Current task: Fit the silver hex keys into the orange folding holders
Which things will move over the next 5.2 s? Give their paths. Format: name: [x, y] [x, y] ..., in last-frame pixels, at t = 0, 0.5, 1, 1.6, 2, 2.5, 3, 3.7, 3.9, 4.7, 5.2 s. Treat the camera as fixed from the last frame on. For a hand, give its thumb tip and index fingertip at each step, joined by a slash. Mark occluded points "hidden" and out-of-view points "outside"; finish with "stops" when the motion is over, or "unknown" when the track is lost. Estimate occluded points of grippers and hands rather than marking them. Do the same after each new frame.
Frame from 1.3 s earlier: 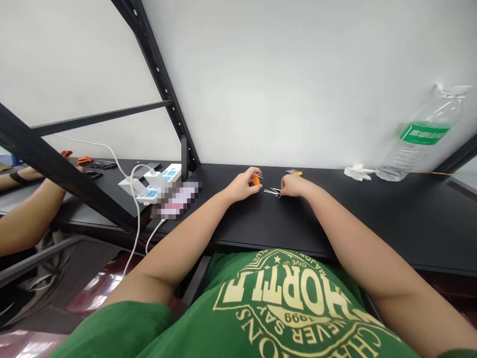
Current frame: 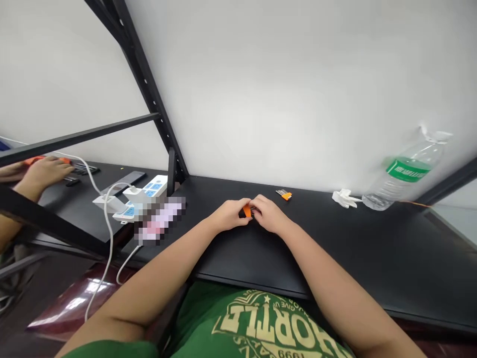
silver hex key: hidden [260, 213] [252, 204] hidden hidden hidden hidden hidden hidden hidden hidden
silver hex key: hidden hidden [256, 219] [256, 219] [256, 219] [258, 218] [260, 219] [253, 209] [252, 209] [254, 211] hidden
left hand: [249, 218]/[253, 206] [248, 214]/[252, 207] [248, 215]/[249, 199] [250, 220]/[254, 201] [250, 216]/[254, 211] [249, 219]/[252, 196] [251, 223]/[256, 201] [248, 217]/[253, 204] [247, 216]/[253, 203] [249, 217]/[254, 205] [247, 220]/[253, 209]
right hand: [256, 209]/[249, 209] [267, 221]/[268, 220] [263, 209]/[257, 210] [257, 212]/[248, 211] [267, 217]/[264, 218] [270, 217]/[267, 219] [271, 219]/[267, 222] [263, 215]/[255, 218] [262, 213]/[253, 217] [263, 212]/[255, 215] [255, 215]/[249, 218]

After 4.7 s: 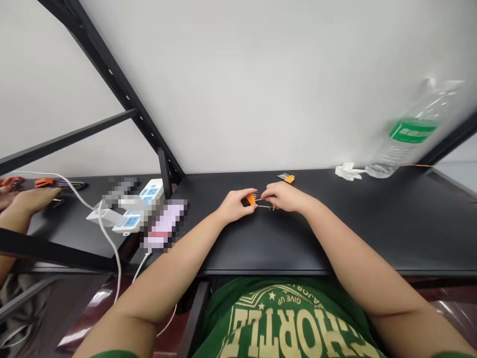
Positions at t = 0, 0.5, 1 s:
right hand: [269, 200]/[261, 204] [261, 204]/[256, 208] [273, 210]/[271, 210]

